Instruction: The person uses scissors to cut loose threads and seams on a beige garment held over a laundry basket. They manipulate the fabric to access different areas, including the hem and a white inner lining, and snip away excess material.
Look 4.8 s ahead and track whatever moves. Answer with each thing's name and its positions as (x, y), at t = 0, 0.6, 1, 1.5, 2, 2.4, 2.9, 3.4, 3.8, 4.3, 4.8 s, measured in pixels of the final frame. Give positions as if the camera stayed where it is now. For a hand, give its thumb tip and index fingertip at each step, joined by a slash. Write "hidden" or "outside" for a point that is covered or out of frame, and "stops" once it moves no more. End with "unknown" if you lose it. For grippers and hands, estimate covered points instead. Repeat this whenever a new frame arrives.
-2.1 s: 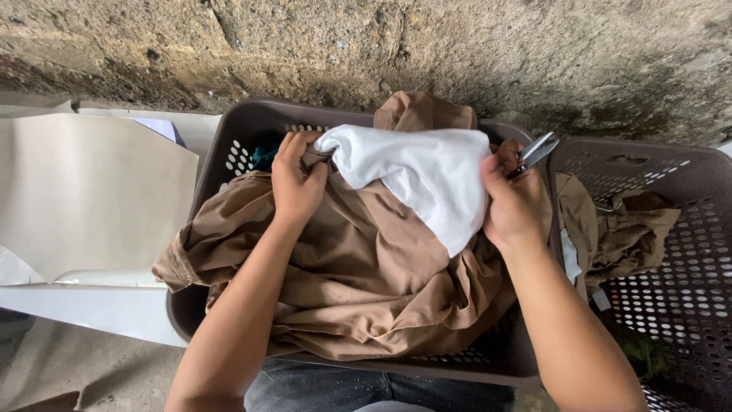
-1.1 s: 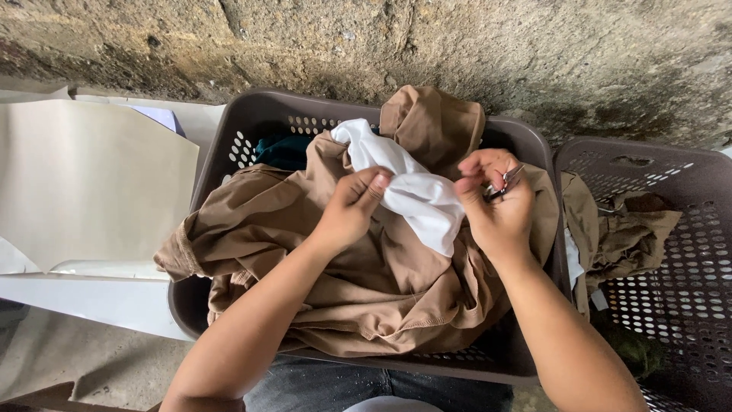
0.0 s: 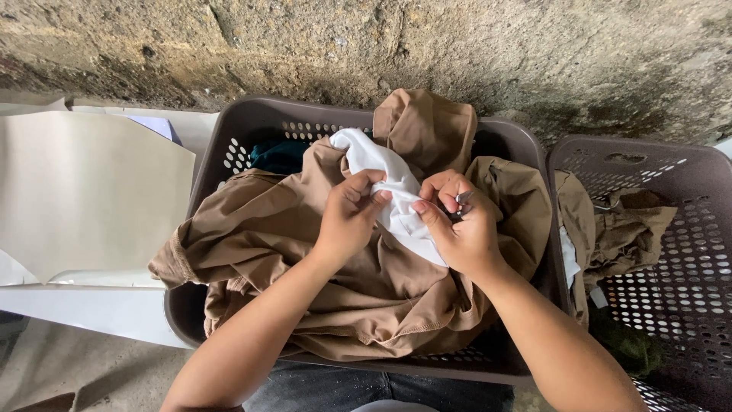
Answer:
small metal thread snips: (461, 205) (458, 212) (477, 205) (450, 242) (441, 244) (452, 247) (444, 258) (479, 207) (464, 239) (463, 226) (512, 217)
left hand: (388, 192)/(389, 185) (396, 197)/(396, 176) (397, 209)/(396, 186) (399, 201)/(388, 172) (391, 192)/(381, 175) (402, 199)/(391, 173) (393, 197)/(400, 200) (392, 199)/(392, 210) (409, 212)/(409, 203) (402, 208)/(406, 216) (387, 182)/(368, 126)
right hand: (416, 199)/(451, 218) (425, 193)/(451, 223) (447, 184)/(463, 213) (403, 211)/(444, 243) (417, 207)/(444, 242) (411, 214)/(452, 249) (405, 214)/(446, 252) (421, 207)/(464, 232) (411, 208)/(460, 246) (408, 214)/(457, 235) (461, 193)/(494, 229)

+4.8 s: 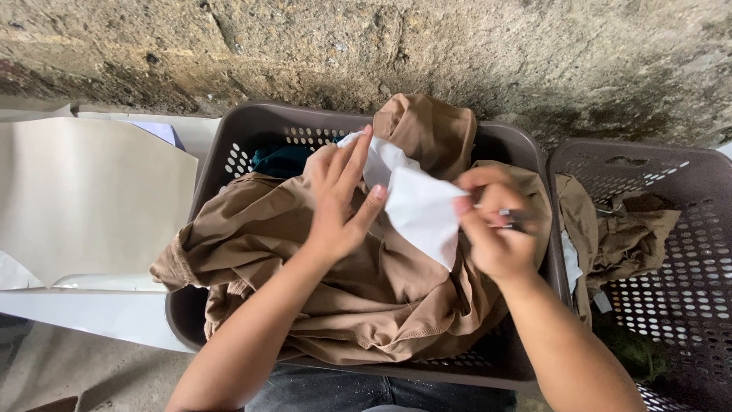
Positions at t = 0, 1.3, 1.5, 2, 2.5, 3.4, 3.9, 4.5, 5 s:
beige garment with white lining: (375, 254) (364, 250) (363, 250) (357, 249) (352, 249) (354, 248) (350, 248) (357, 247) (357, 246)
small metal thread snips: (510, 220) (465, 214) (465, 207) (441, 284) (425, 291) (441, 262) (448, 248) (421, 251) (459, 221)
left hand: (385, 186)/(367, 130) (374, 213)/(379, 204) (370, 201)/(380, 197) (366, 183)/(377, 196) (386, 224)/(390, 198) (391, 197)/(388, 189) (389, 194)/(386, 185) (391, 196)/(387, 190) (384, 188)/(384, 183)
right hand: (459, 196)/(493, 232) (424, 199)/(460, 223) (410, 203)/(460, 215) (394, 230)/(427, 257) (401, 230)/(420, 259) (412, 204)/(423, 239) (418, 208)/(442, 243) (413, 204)/(421, 231) (427, 202)/(454, 226)

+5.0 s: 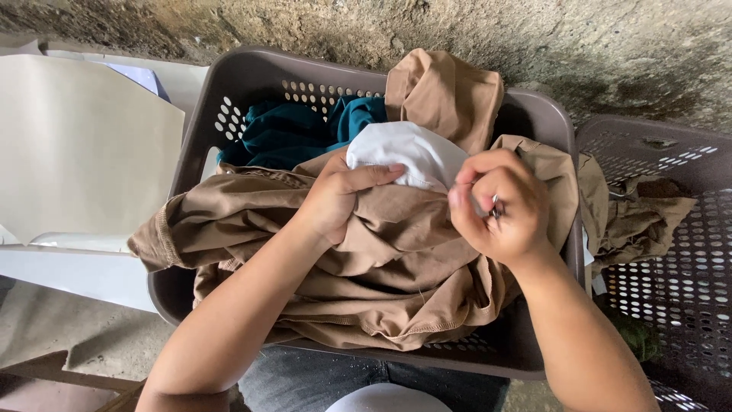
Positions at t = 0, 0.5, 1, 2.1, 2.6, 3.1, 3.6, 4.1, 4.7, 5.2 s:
beige garment with white lining: (372, 231) (379, 228) (380, 227) (383, 233) (387, 232) (383, 250) (381, 243) (376, 236) (379, 236) (394, 242)
small metal thread snips: (495, 208) (449, 178) (443, 179) (512, 169) (522, 161) (533, 181) (544, 203) (469, 232) (535, 204) (490, 207)
left hand: (407, 164)/(407, 157) (400, 159)/(400, 153) (399, 161)/(396, 154) (408, 190)/(390, 113) (381, 175)/(387, 105) (412, 192)/(392, 117) (424, 208)/(385, 136) (389, 151)/(380, 143) (382, 151)/(406, 131) (423, 182)/(400, 173)
right hand: (459, 184)/(488, 214) (451, 188)/(449, 168) (447, 184)/(440, 174) (491, 147)/(485, 161) (488, 145)/(510, 159) (481, 162)/(516, 191) (488, 173)/(533, 203) (417, 230)/(466, 236) (491, 163)/(529, 213) (464, 179)/(487, 216)

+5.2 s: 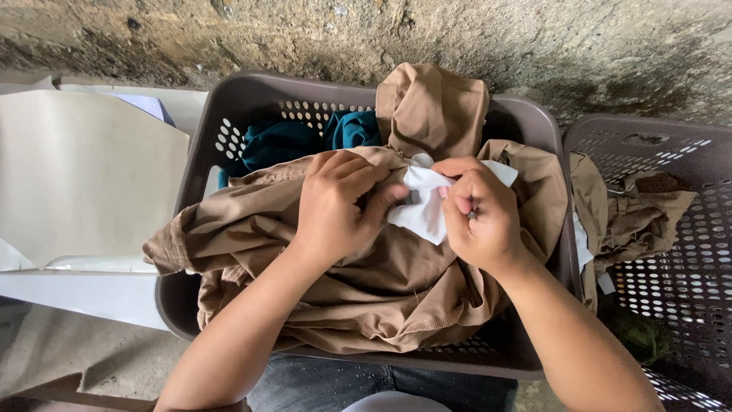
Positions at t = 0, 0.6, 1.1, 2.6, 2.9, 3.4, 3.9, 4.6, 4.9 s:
beige garment with white lining: (383, 246) (377, 247) (371, 252) (379, 265) (378, 263) (373, 260) (371, 255) (390, 225) (382, 227)
small metal thread snips: (472, 209) (468, 189) (495, 172) (470, 182) (476, 184) (467, 184) (447, 212) (397, 311) (369, 368)
left hand: (407, 188)/(387, 181) (379, 178)/(391, 196) (409, 201)/(392, 160) (419, 210)/(381, 187) (418, 208)/(397, 188) (396, 182)/(404, 196) (400, 182)/(399, 189) (281, 146)/(296, 146) (267, 146)/(285, 134)
right hand: (446, 184)/(470, 217) (444, 208)/(451, 212) (441, 187)/(476, 189) (420, 187)/(455, 186) (425, 182)/(456, 189) (418, 187)/(454, 192) (392, 215)/(441, 222) (339, 301)/(365, 313) (347, 374)/(355, 379)

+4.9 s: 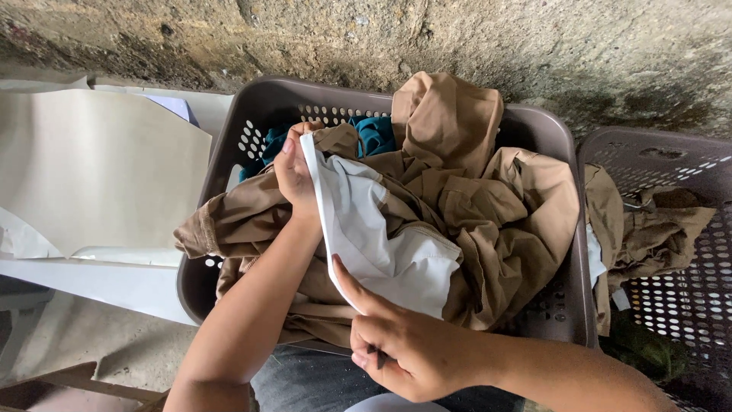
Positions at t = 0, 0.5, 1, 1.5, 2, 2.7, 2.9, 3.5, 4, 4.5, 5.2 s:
beige garment with white lining: (395, 223) (398, 220) (393, 227) (392, 227) (422, 228) (363, 253) (360, 265) (358, 264) (358, 266) (370, 258) (373, 258)
small metal thread snips: (379, 356) (464, 291) (434, 228) (470, 204) (454, 198) (445, 373) (461, 389) (470, 261) (595, 383) (537, 386) (545, 360)
left hand: (289, 144)/(305, 134) (302, 161)/(313, 132) (277, 157)/(295, 126) (314, 151)/(297, 123) (411, 250)/(420, 223) (381, 366)/(384, 313) (380, 374)/(379, 340) (382, 402)/(373, 357) (305, 355)/(326, 331) (422, 338)/(430, 316) (398, 320)/(406, 326)
right hand: (357, 361)/(365, 365) (455, 338)/(403, 305) (416, 243)/(435, 245) (430, 235)/(478, 220) (425, 215)/(431, 223) outside/(448, 393) (403, 397)/(447, 409) (424, 248)/(459, 278) (524, 344)/(567, 388) (487, 355)/(522, 395) (491, 338)/(534, 376)

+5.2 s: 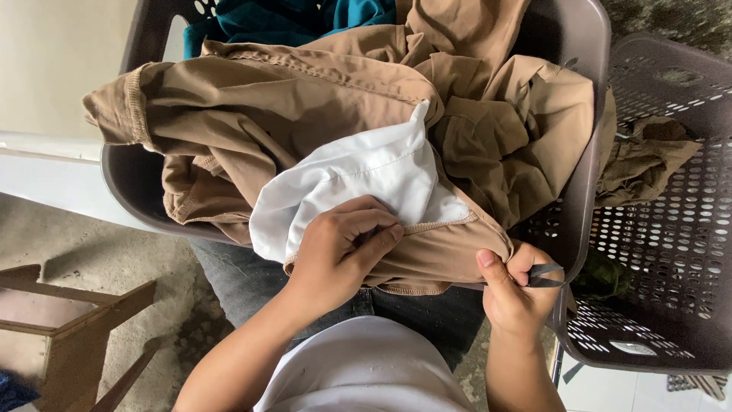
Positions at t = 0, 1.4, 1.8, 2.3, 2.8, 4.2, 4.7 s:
beige garment with white lining: (366, 154) (351, 165) (354, 167) (352, 168) (354, 164) (365, 159) (364, 161)
small metal thread snips: (542, 276) (528, 286) (421, 318) (503, 251) (513, 248) (555, 244) (559, 240)
left hand: (397, 226)/(405, 234) (318, 269)/(312, 255) (321, 269)/(316, 256) (348, 276)/(360, 274) (356, 277)/(362, 284) (372, 302)/(333, 237) (348, 264)/(358, 252)
right hand: (487, 253)/(526, 290) (475, 227)/(509, 285) (379, 249)/(392, 270) (451, 225)/(496, 260) (462, 228)/(506, 266) (499, 224)/(537, 256) (506, 222)/(540, 250)

